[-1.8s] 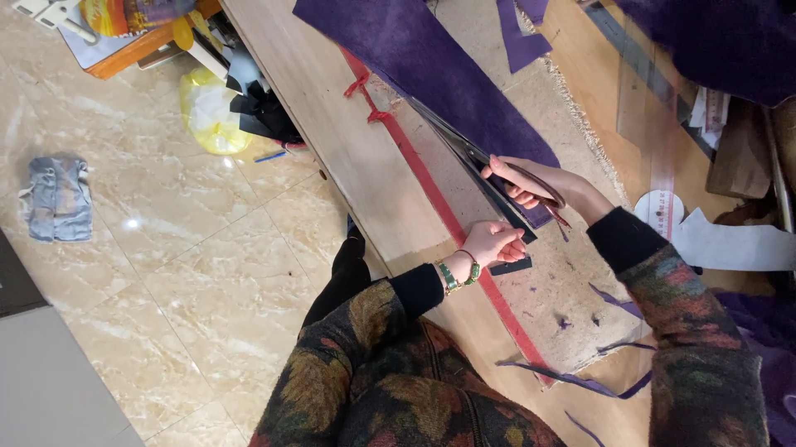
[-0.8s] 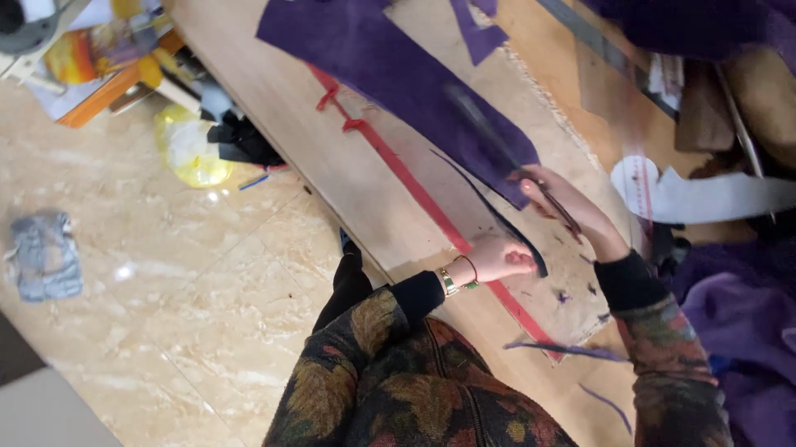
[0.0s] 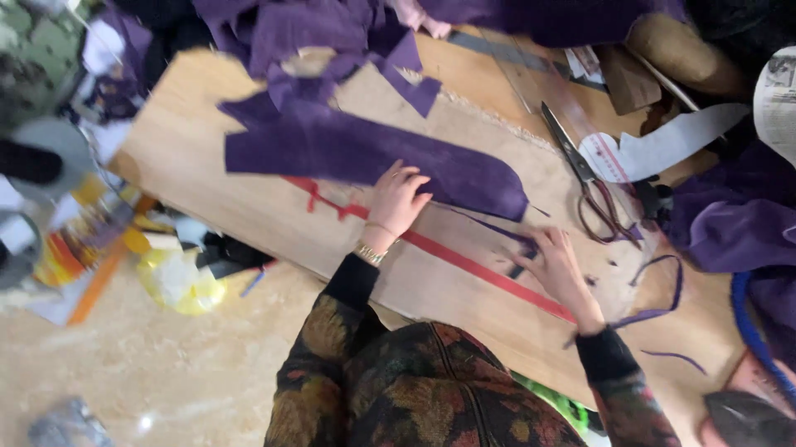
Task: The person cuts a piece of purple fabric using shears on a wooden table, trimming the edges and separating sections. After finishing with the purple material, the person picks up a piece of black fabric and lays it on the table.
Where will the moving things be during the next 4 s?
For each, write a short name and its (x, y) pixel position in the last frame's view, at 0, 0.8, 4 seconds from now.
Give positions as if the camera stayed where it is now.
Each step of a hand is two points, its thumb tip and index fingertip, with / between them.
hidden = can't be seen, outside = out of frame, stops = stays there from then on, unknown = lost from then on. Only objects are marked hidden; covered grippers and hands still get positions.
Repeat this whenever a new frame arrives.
narrow dark fabric strip: (504, 233) (592, 255) (592, 255)
left hand: (431, 194)/(429, 179) (434, 248)/(444, 222) (389, 174)/(381, 150)
right hand: (511, 259)/(522, 232) (622, 352)/(663, 357) (717, 327)/(746, 365)

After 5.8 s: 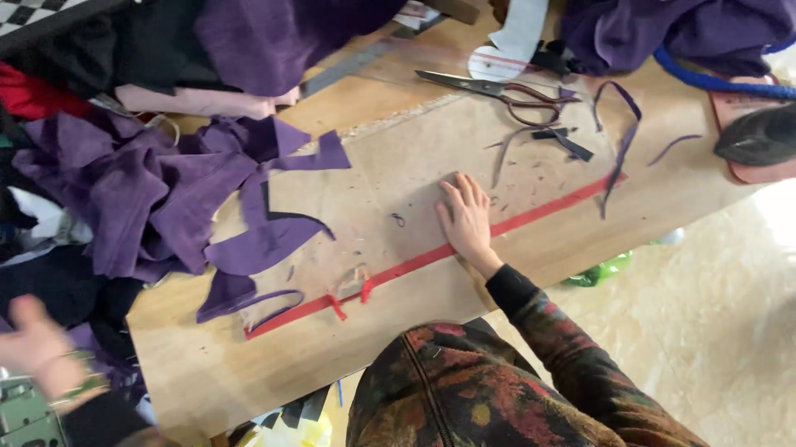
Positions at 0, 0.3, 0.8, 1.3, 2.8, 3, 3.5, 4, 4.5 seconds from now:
large tailor's shears: (498, 91) (498, 91) (495, 89) (554, 65) (550, 81) stops
curved purple fabric scrap: (255, 255) (255, 255) (243, 265) (199, 295) (191, 329) stops
large black fabric piece: (155, 50) (155, 50) (155, 50) (155, 50) (155, 50) (155, 50) (152, 39) (122, 34) (291, 145)
left hand: (21, 285)/outside (349, 248)/(338, 232) (323, 234)/(310, 221) (212, 296)/(178, 310) (156, 92)/(157, 91) (152, 62)/(161, 84) (133, 60)/(149, 79) (73, 71)/(78, 67) (416, 221)/(425, 227)
right hand: (439, 202)/(443, 183) (504, 158)/(512, 137) (512, 108)/(523, 80) (575, 74)/(589, 54) (530, 176)/(539, 165) (533, 177)/(542, 168) (531, 180)/(540, 168) (534, 180)/(543, 170) (536, 178)/(547, 166)

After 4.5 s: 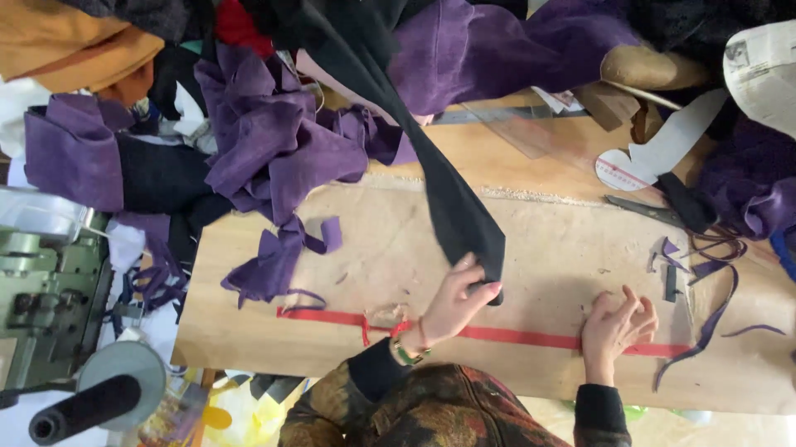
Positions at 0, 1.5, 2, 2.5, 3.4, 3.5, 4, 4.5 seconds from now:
large black fabric piece: (429, 168) (540, 232) (585, 255) (515, 238) (471, 254) (472, 250) (491, 255) (488, 303)
left hand: (498, 283)/(501, 291) (426, 189)/(428, 167) (381, 157)/(385, 153) (284, 193)/(296, 156) (385, 233)/(386, 231) (383, 229)/(382, 228) (392, 253)/(380, 213) (218, 264)/(230, 252)
right hand: (608, 296)/(623, 290) outside unknown

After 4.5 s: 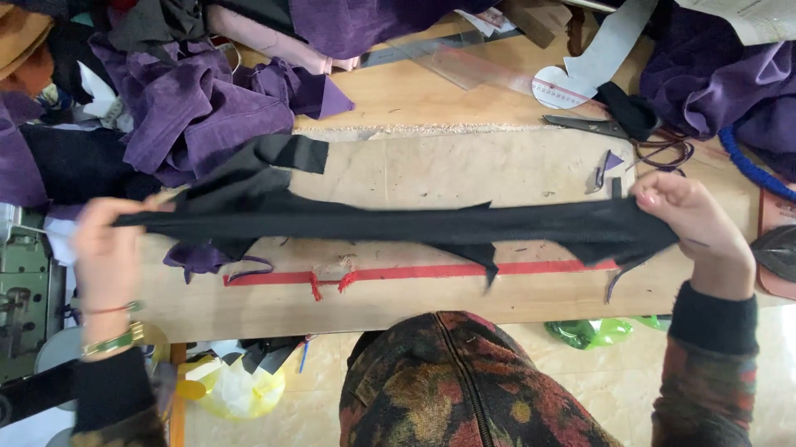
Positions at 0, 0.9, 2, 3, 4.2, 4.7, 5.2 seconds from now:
large black fabric piece: (398, 223) (365, 242) (401, 235) (465, 250) (423, 228) (457, 50) (415, 73)
left hand: (126, 228)/(137, 215) (213, 222)/(195, 204) (342, 235)/(339, 209) (393, 191)/(387, 186) (293, 145)/(277, 142) unknown
right hand: (638, 196)/(635, 198) (572, 224)/(574, 215) (344, 256)/(344, 231) (636, 235)/(614, 229) (611, 253)/(604, 248) outside (646, 48)/(650, 40)

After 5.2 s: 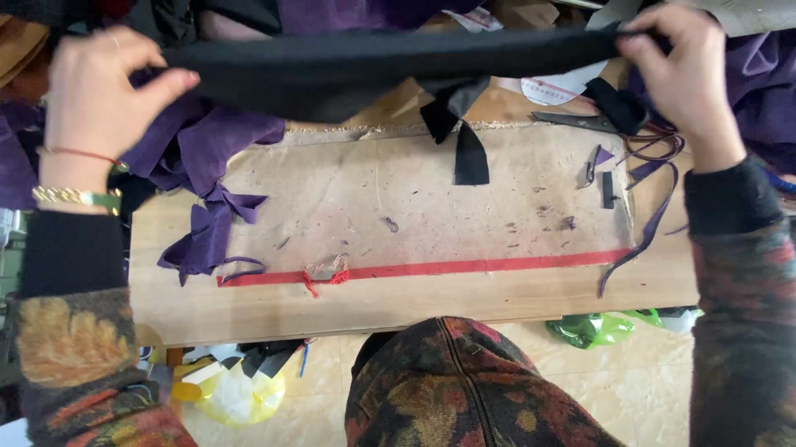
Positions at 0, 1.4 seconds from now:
large black fabric piece: (398, 68) (403, 111)
left hand: (198, 76)/(161, 72) (252, 181)/(253, 193)
right hand: (625, 40)/(628, 33) (556, 160)/(559, 161)

